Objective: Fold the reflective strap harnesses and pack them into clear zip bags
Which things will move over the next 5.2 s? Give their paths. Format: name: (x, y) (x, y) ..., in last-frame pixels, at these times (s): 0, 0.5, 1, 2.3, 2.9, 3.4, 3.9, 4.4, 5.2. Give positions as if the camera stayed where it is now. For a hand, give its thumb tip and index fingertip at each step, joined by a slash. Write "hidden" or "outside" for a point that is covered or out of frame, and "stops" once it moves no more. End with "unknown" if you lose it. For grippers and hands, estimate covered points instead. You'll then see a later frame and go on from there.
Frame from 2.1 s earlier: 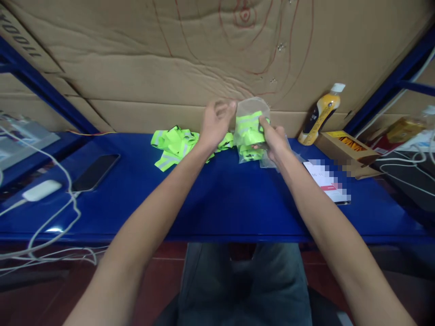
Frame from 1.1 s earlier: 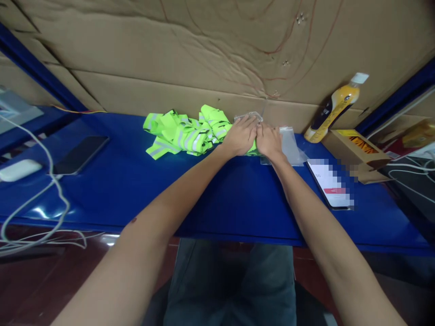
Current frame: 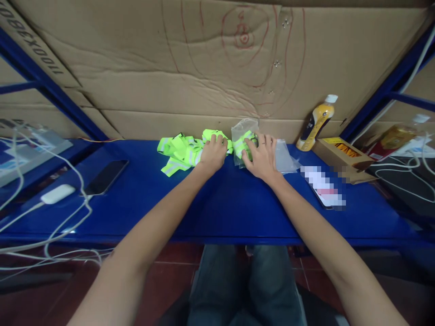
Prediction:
neon reflective strap harness: (209, 142) (206, 115) (206, 77) (246, 95) hidden (242, 97) (241, 96) (231, 106) hidden
left hand: (223, 155)/(226, 143) (182, 111)/(184, 110) (216, 71)/(215, 86) (247, 102)/(249, 68) (228, 112)/(218, 116) (234, 117)/(226, 123) (222, 88)/(218, 98) (240, 124)/(239, 118) (226, 114)/(220, 112)
right hand: (244, 150)/(244, 141) (242, 144)/(243, 138) (236, 94)/(237, 96) (246, 95)/(258, 87) (245, 127)/(247, 122) (231, 132)/(235, 117) (241, 111)/(257, 118) (249, 119)/(253, 114) (245, 114)/(254, 112)

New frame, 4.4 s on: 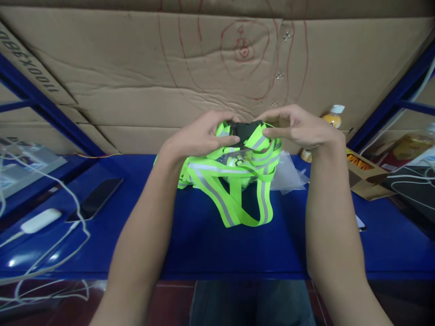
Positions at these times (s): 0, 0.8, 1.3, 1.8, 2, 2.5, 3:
neon reflective strap harness: (238, 165) (223, 164) (236, 167) (244, 167) (242, 167) (227, 167) (218, 172)
left hand: (242, 143)/(241, 134) (227, 132)/(220, 129) (242, 138)/(237, 128) (250, 136)/(247, 125) (245, 136)/(235, 135) (232, 131)/(227, 132) (214, 131)/(207, 131)
right hand: (253, 138)/(257, 131) (248, 131)/(258, 128) (241, 126)/(261, 132) (251, 120)/(266, 130) (250, 124)/(265, 131) (238, 139)/(235, 127) (237, 141)/(242, 132)

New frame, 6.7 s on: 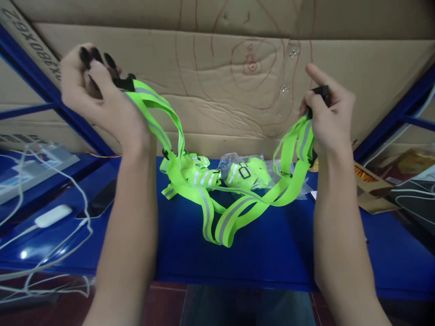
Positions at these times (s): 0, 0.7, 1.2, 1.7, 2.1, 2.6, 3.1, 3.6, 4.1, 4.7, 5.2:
neon reflective strap harness: (228, 195) (232, 196) (230, 197) (232, 194) (229, 195) (224, 197) (222, 200) (228, 205) (228, 207) (248, 180) (249, 171)
left hand: (90, 70)/(99, 48) (207, 126)/(207, 127) (226, 182)/(233, 172) (235, 147)/(234, 146) (223, 122)/(221, 131) (236, 119)/(222, 137) (238, 105)/(225, 136) (241, 153)/(238, 171) (242, 190)/(240, 183) (260, 129)/(248, 123) (260, 137)/(250, 133)
right hand: (306, 94)/(304, 66) (272, 99)/(282, 109) (260, 117)/(273, 120) (246, 140)/(256, 130) (237, 152)/(250, 124) (238, 160)/(247, 132) (218, 161)/(230, 133) (253, 169)/(241, 165) (249, 200)/(242, 169) (255, 149)/(273, 152) (247, 140)/(274, 147)

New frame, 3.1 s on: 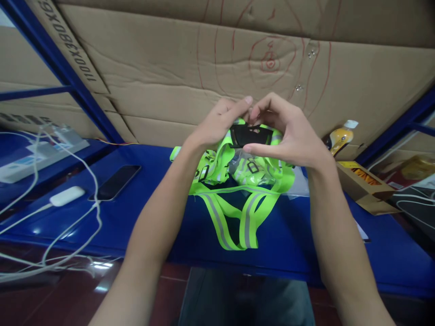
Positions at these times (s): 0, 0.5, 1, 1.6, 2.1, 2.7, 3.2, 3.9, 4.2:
neon reflective strap harness: (239, 188) (242, 195) (240, 197) (262, 173) (266, 163) (259, 168) (258, 174) (267, 167) (266, 172)
left hand: (262, 100)/(243, 130) (261, 146)/(252, 164) (255, 183)/(251, 177) (278, 124)/(265, 119) (283, 130)/(268, 128) (272, 133)/(244, 144) unknown
right hand: (243, 149)/(253, 125) (268, 162)/(256, 158) (260, 193)/(258, 162) (271, 143)/(287, 148) (269, 132)/(290, 143) (265, 150)/(275, 152) (258, 137)/(268, 139) (275, 144)/(277, 142) (265, 158)/(265, 155)

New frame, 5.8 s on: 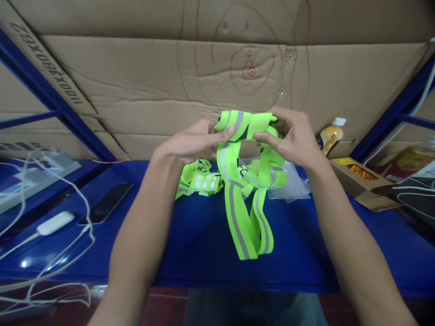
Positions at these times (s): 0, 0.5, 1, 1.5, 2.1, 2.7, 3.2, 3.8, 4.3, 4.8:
neon reflective strap harness: (247, 168) (246, 163) (246, 186) (247, 198) (248, 205) (249, 203) (237, 199) (251, 189) (247, 201) (248, 203)
left hand: (237, 131)/(218, 145) (247, 122)/(241, 113) (259, 161)/(249, 148) (251, 187)/(248, 176) (253, 195)/(253, 188) (260, 179)/(249, 187) (253, 186)/(245, 174) (246, 179)/(238, 170) (251, 205)/(250, 185) (248, 205)/(250, 183)
right hand: (248, 139)/(258, 130) (250, 132)/(243, 109) (255, 151)/(248, 146) (250, 186)/(245, 174) (244, 210)/(238, 191) (253, 187)/(246, 180) (248, 193)/(240, 173) (283, 165)/(280, 155) (263, 177)/(260, 167) (262, 180)/(258, 177)

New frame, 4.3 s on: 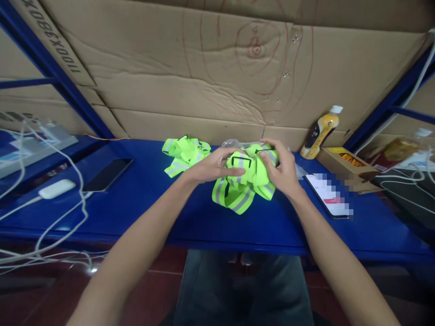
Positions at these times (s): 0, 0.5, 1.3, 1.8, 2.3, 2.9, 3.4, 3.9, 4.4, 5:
neon reflective strap harness: (245, 174) (245, 174) (246, 193) (244, 173) (244, 174) (240, 174) (242, 169) (244, 171) (249, 162) (249, 163)
left hand: (248, 175)/(248, 160) (246, 174)/(248, 157) (236, 175)/(245, 171) (231, 151)/(232, 158) (232, 152)/(234, 164) (247, 163)/(245, 156) (252, 170)/(251, 152) (252, 154)/(248, 159) (253, 171)/(247, 150) (252, 153)/(254, 158)
right hand: (260, 151)/(259, 143) (260, 153)/(256, 153) (274, 151)/(264, 159) (263, 160)/(260, 163) (258, 156)/(259, 162) (253, 166)/(251, 148) (250, 174)/(257, 164) (258, 168)/(247, 156) (249, 170)/(253, 147) (248, 169)/(252, 156)

